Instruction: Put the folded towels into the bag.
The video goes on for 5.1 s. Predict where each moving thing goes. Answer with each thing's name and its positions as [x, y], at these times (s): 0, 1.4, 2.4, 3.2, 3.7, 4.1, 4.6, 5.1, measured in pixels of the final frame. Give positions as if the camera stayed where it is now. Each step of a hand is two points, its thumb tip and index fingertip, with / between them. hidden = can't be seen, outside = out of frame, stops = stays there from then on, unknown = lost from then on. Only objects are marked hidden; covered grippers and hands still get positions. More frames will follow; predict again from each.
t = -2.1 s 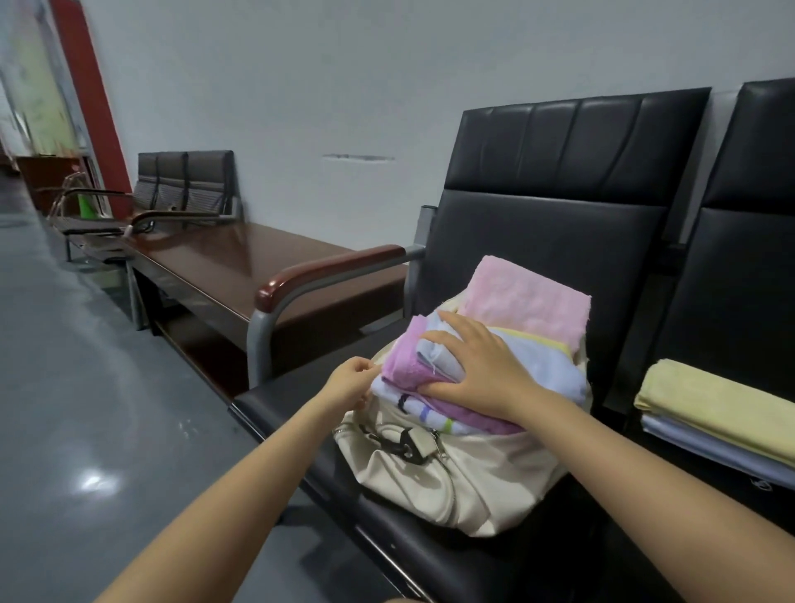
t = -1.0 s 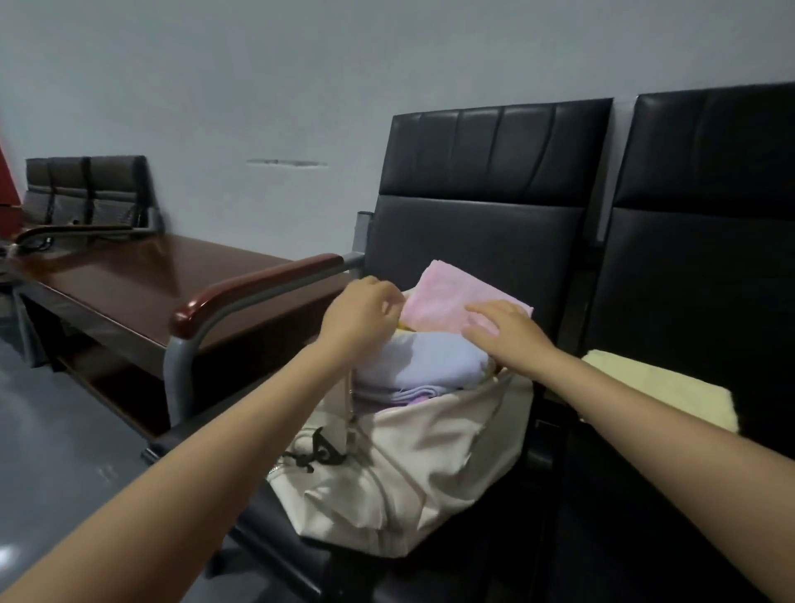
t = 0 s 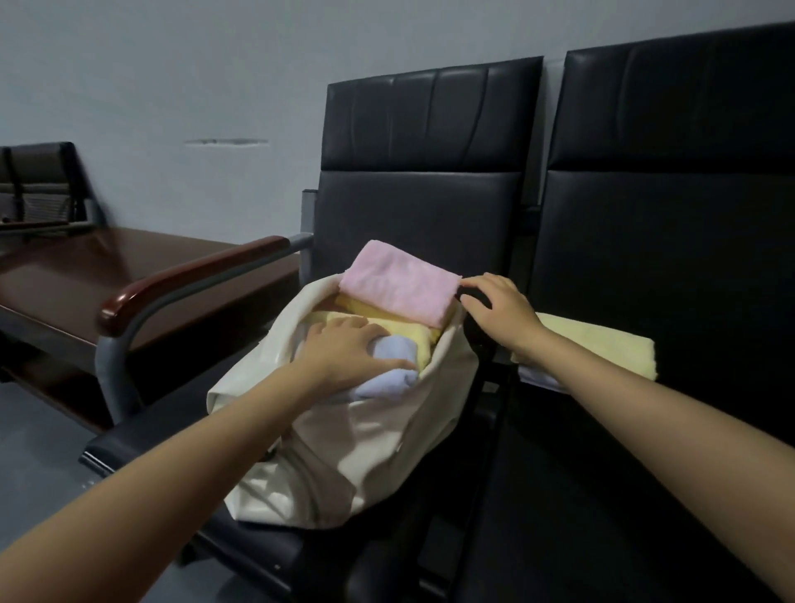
stack of blue, purple and striped towels: [383, 370] [336, 371] stops
yellow folded towel: [596, 346] [577, 302] [394, 294] [386, 276] stops
light blue folded towels: [543, 378] [633, 362] [607, 299] [298, 313] [339, 332] [358, 323] [352, 310] [333, 316]
left hand: [409, 368]/[380, 356] [540, 276]/[550, 279] [338, 293]/[336, 294] [298, 242]/[300, 259] [329, 303]/[326, 292] [386, 308]/[391, 294] [363, 291]/[377, 289] [361, 290]/[372, 296]
right hand: [464, 295]/[460, 282] [633, 339]/[639, 363] [580, 306]/[569, 316] [373, 306]/[386, 324] [405, 302]/[396, 324] [412, 366]/[404, 359] [398, 382]/[403, 391] [396, 397]/[396, 417]

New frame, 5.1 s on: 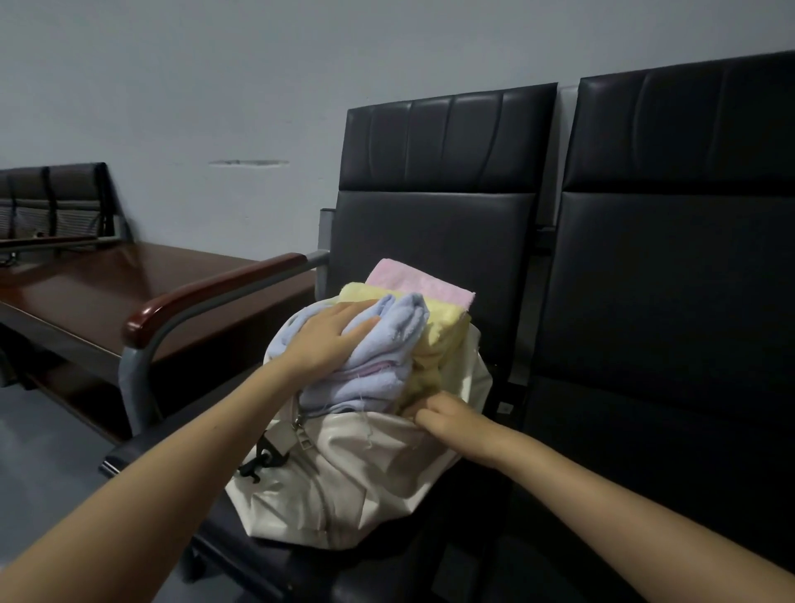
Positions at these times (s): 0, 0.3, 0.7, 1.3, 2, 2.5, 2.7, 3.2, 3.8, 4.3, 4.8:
cream duffel bag: [366, 454] [372, 439] [371, 438] [391, 409] [402, 401] [405, 394] [403, 382] [393, 401] [396, 380] [394, 403] [375, 405]
pink folded towel: [420, 283] [420, 283] [420, 283] [420, 283] [431, 280] [421, 283] [417, 277] [424, 284] [392, 275] stops
yellow folded towel: [416, 305] [416, 305] [416, 305] [410, 293] [445, 312] [371, 303] stops
light blue folded towels: [358, 336] [343, 340] [334, 351] [351, 320] [380, 302] [380, 302] [380, 302] [380, 302] [380, 302] [378, 336] [320, 330]
left hand: [378, 308]/[388, 314] [388, 312]/[388, 328] [387, 327]/[390, 341] [446, 316]/[443, 304] [437, 290]/[441, 290] [449, 291]/[448, 288] [445, 288]/[443, 292] [452, 298]/[451, 281] [442, 298]/[436, 287] [410, 298]/[415, 306] [407, 338]/[406, 327]
right hand: [410, 415]/[410, 437] [418, 358]/[420, 369] [425, 342]/[448, 353] [457, 355]/[479, 354] [475, 338]/[476, 335] [483, 325]/[480, 322] [476, 293]/[475, 290] [486, 327]/[481, 332] [463, 253]/[461, 247] [420, 305]/[441, 302] [426, 287]/[430, 297]

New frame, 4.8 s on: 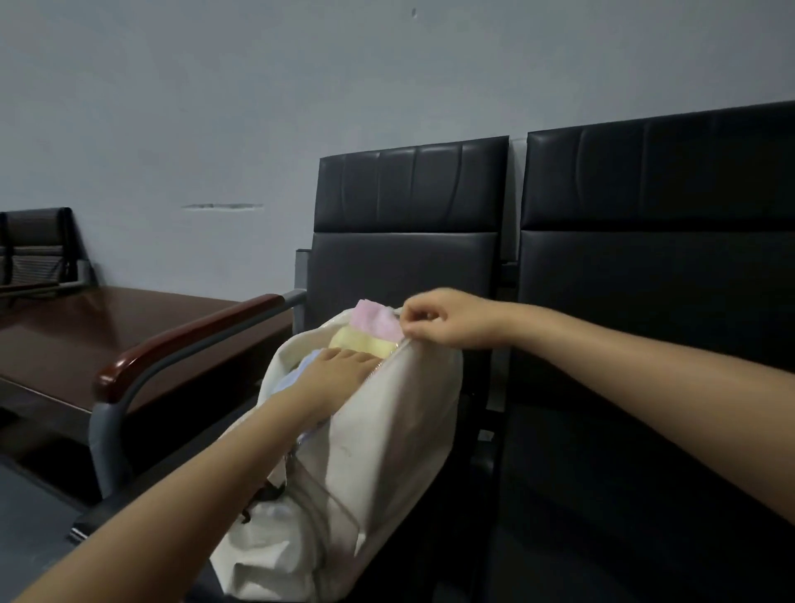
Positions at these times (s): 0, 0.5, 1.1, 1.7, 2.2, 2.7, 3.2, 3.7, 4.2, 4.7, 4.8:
cream duffel bag: [360, 448] [335, 449] [341, 445] [358, 427] [360, 438] [356, 422] [341, 447] [335, 426] [332, 440] [327, 453] [329, 452]
light blue folded towels: [304, 377] [307, 387] [310, 393] [324, 389] stops
left hand: [387, 379]/[385, 366] [307, 334]/[327, 331] [280, 332]/[288, 338] [331, 332]/[323, 320] [318, 329]/[317, 336] [352, 328]/[356, 336] [302, 335]/[293, 353] [316, 329]/[325, 340] [273, 376]/[257, 400] [284, 461]/[255, 452] [280, 460]/[253, 447]
right hand: [403, 331]/[407, 339] [374, 332]/[377, 337] [300, 393]/[309, 365] [361, 347]/[364, 329] [358, 361]/[364, 336] [364, 356]/[362, 335] [394, 342]/[391, 348] [362, 319]/[356, 333] [370, 408]/[377, 372] [345, 440]/[359, 377] [344, 441]/[358, 377]

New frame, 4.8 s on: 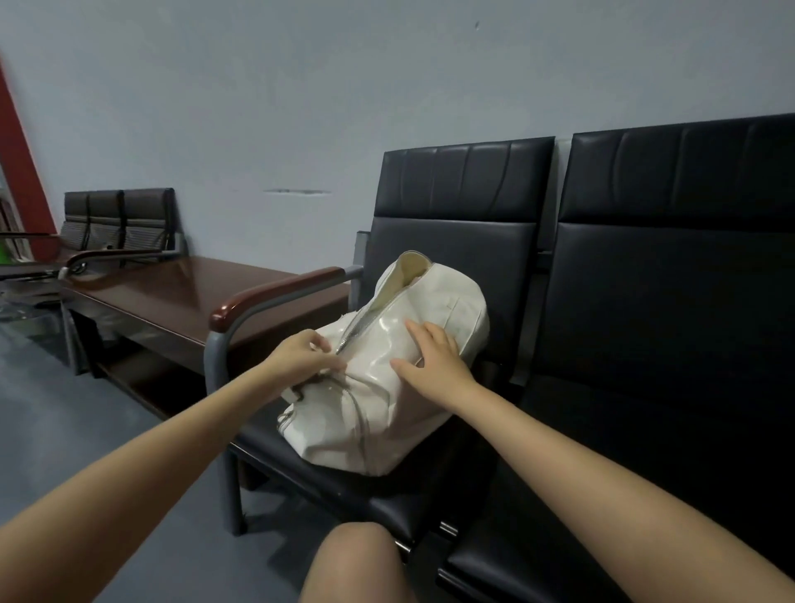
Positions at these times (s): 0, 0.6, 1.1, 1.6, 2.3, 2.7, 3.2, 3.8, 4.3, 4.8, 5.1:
cream duffel bag: [383, 367] [377, 365] [385, 359] [390, 362] [376, 373] [383, 367] [388, 374] [387, 368] [391, 369] [402, 375] [403, 378]
left hand: [349, 366]/[331, 357] [303, 356]/[309, 360] [289, 393]/[300, 383] [310, 406]/[308, 418] [312, 382]/[315, 394] [320, 337]/[314, 323] [371, 337]/[360, 352] [375, 304]/[363, 332] [402, 311]/[404, 327] [432, 311]/[410, 316] [438, 325]/[426, 326]
right hand: [394, 358]/[407, 319] [366, 347]/[368, 321] [335, 379]/[333, 348] [331, 408]/[326, 390] [352, 334]/[358, 339] [394, 316]/[403, 322] [399, 312]/[405, 316] [421, 300]/[423, 305] [429, 281]/[431, 287] [457, 301]/[457, 304] [463, 313]/[463, 315]

